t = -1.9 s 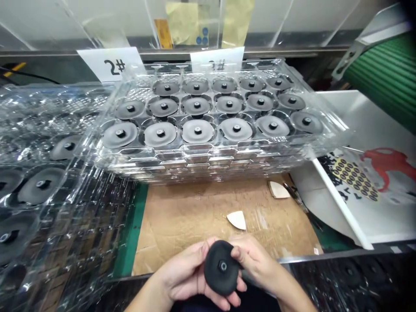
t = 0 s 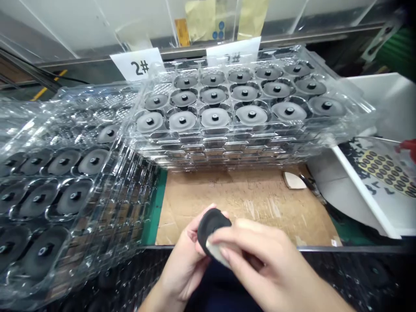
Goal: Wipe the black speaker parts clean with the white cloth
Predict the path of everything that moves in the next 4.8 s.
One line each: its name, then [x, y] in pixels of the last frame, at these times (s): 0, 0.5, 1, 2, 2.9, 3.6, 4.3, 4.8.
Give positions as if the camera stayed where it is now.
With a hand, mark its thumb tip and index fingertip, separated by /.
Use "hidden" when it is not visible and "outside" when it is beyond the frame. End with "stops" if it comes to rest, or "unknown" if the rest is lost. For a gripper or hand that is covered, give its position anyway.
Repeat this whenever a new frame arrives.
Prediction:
black speaker part: [213, 231] [240, 245] [249, 283] [209, 224] [201, 240] [211, 245] [219, 259] [215, 248]
white triangular cloth pad: [218, 252] [251, 236] hidden hidden [201, 219] [235, 212] [212, 242] [241, 290]
left hand: [221, 248]/[215, 209] [252, 254]/[242, 219] [234, 247]/[243, 233] [196, 225]/[205, 208] [211, 241]/[216, 214] [196, 252]/[214, 217] [218, 252]/[227, 229] [206, 267]/[222, 222]
right hand: [217, 248]/[199, 245] [267, 251]/[248, 234] [244, 266]/[231, 274] [227, 231]/[220, 228] [213, 247]/[197, 228] [238, 211]/[228, 203] [228, 243]/[209, 251] [243, 278]/[228, 269]

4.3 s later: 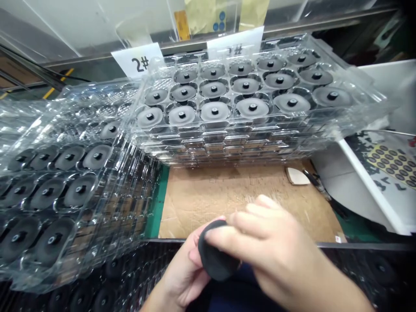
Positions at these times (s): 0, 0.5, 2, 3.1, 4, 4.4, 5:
black speaker part: [218, 252] [215, 241] [211, 252] [226, 251] [223, 255] [221, 257] [199, 232]
white triangular cloth pad: [211, 236] [240, 283] [242, 224] [231, 232] [211, 269] [205, 269] [198, 269]
left hand: [217, 244]/[227, 223] [205, 258]/[222, 216] [185, 261]/[212, 223] [228, 255]/[229, 223] unknown
right hand: [227, 236]/[208, 243] [243, 271]/[227, 262] [244, 220]/[235, 212] [250, 260]/[227, 240] [244, 283]/[216, 268] [225, 246]/[200, 246] [228, 226]/[221, 225]

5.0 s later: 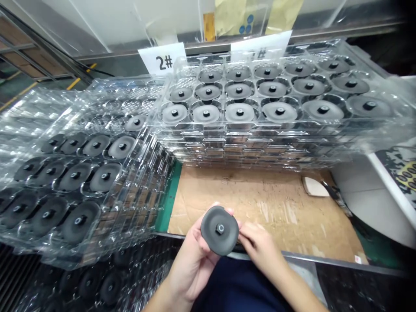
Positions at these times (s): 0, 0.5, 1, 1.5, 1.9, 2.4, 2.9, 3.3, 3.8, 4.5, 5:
black speaker part: [220, 230] [212, 230] [226, 239] [221, 238] [227, 237] [216, 231] [229, 230] [241, 250] [228, 257] [254, 270] [246, 257]
white triangular cloth pad: [230, 269] [219, 267] [236, 261] [255, 218] [261, 233] [269, 311] [239, 263] [263, 277] [257, 217] [261, 231] [266, 248]
left hand: [209, 240]/[218, 209] [217, 239]/[216, 208] [228, 248]/[234, 218] [218, 248]/[225, 211] [225, 246]/[230, 214] [207, 236]/[213, 210] [227, 245]/[224, 209] [254, 271]/[243, 222] [222, 260]/[227, 222] [257, 261]/[261, 245] unknown
right hand: [241, 229]/[233, 227] [217, 258]/[200, 254] [257, 267]/[234, 256] [263, 218]/[252, 208] [265, 237]/[255, 226] [255, 304]/[245, 303] [243, 270]/[222, 252] [267, 277]/[245, 267] [261, 217]/[248, 206] [268, 252]/[245, 248] [275, 251]/[252, 246]

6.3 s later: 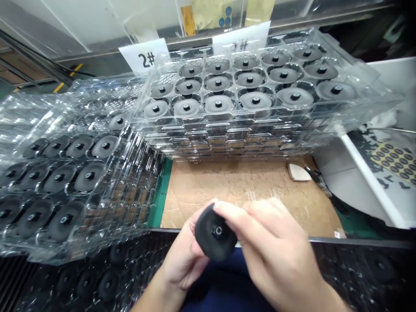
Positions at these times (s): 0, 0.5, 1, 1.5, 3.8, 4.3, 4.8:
black speaker part: [216, 232] [204, 229] [199, 224] [209, 236] hidden hidden hidden
black speaker part: hidden hidden hidden hidden outside outside [379, 133]
white triangular cloth pad: [219, 209] [226, 204] [230, 202] [230, 202] [230, 202] [230, 202] hidden
left hand: [209, 231]/[218, 203] [188, 233]/[213, 208] [190, 241]/[188, 192] [222, 266]/[186, 199] unknown
right hand: [233, 236]/[215, 222] [236, 206]/[228, 197] [234, 212]/[225, 210] [221, 240]/[214, 230] outside/[384, 194] outside [374, 156]/[378, 55]

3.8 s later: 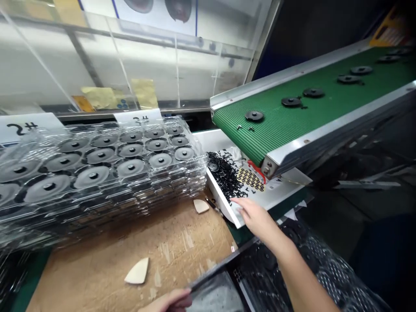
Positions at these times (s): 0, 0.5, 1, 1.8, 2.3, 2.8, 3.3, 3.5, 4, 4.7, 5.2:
black speaker part: [254, 116] [249, 115] [141, 201] outside [68, 296] outside outside outside outside [82, 296] [85, 292]
white triangular cloth pad: [138, 271] [138, 271] hidden hidden [130, 277] [45, 307] outside outside [107, 295] [157, 262] [136, 271]
right hand: [241, 212]/[231, 208] [241, 114]/[244, 103] [152, 212]/[120, 168] outside/[84, 293] [132, 279]/[134, 261] [62, 305]/[51, 287] outside outside outside [150, 275]/[148, 259] [132, 275]/[129, 274]

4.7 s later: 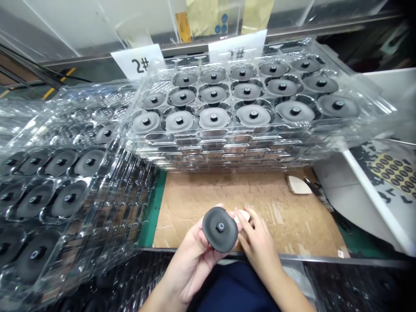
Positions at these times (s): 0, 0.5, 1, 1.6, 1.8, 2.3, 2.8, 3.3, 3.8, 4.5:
black speaker part: [220, 230] [217, 225] [210, 246] [226, 259] [233, 281] [238, 274] [229, 294] [222, 258] stops
white triangular cloth pad: [243, 217] [236, 220] [201, 219] [241, 263] [216, 274] [259, 225] [209, 261] [275, 242] [203, 251] [226, 235]
left hand: [206, 230]/[219, 208] [208, 230]/[212, 205] [217, 246]/[216, 217] [226, 270]/[222, 226] [235, 266]/[239, 240] [220, 278]/[241, 236] [223, 269]/[235, 237] [215, 292]/[213, 222] unknown
right hand: [240, 225]/[236, 210] [238, 224]/[231, 219] [220, 246]/[202, 231] [251, 270]/[229, 262] [248, 260]/[222, 267] [262, 228]/[253, 218] [251, 271]/[226, 263] [279, 241]/[268, 223] [220, 276]/[197, 261] [243, 268]/[219, 248]

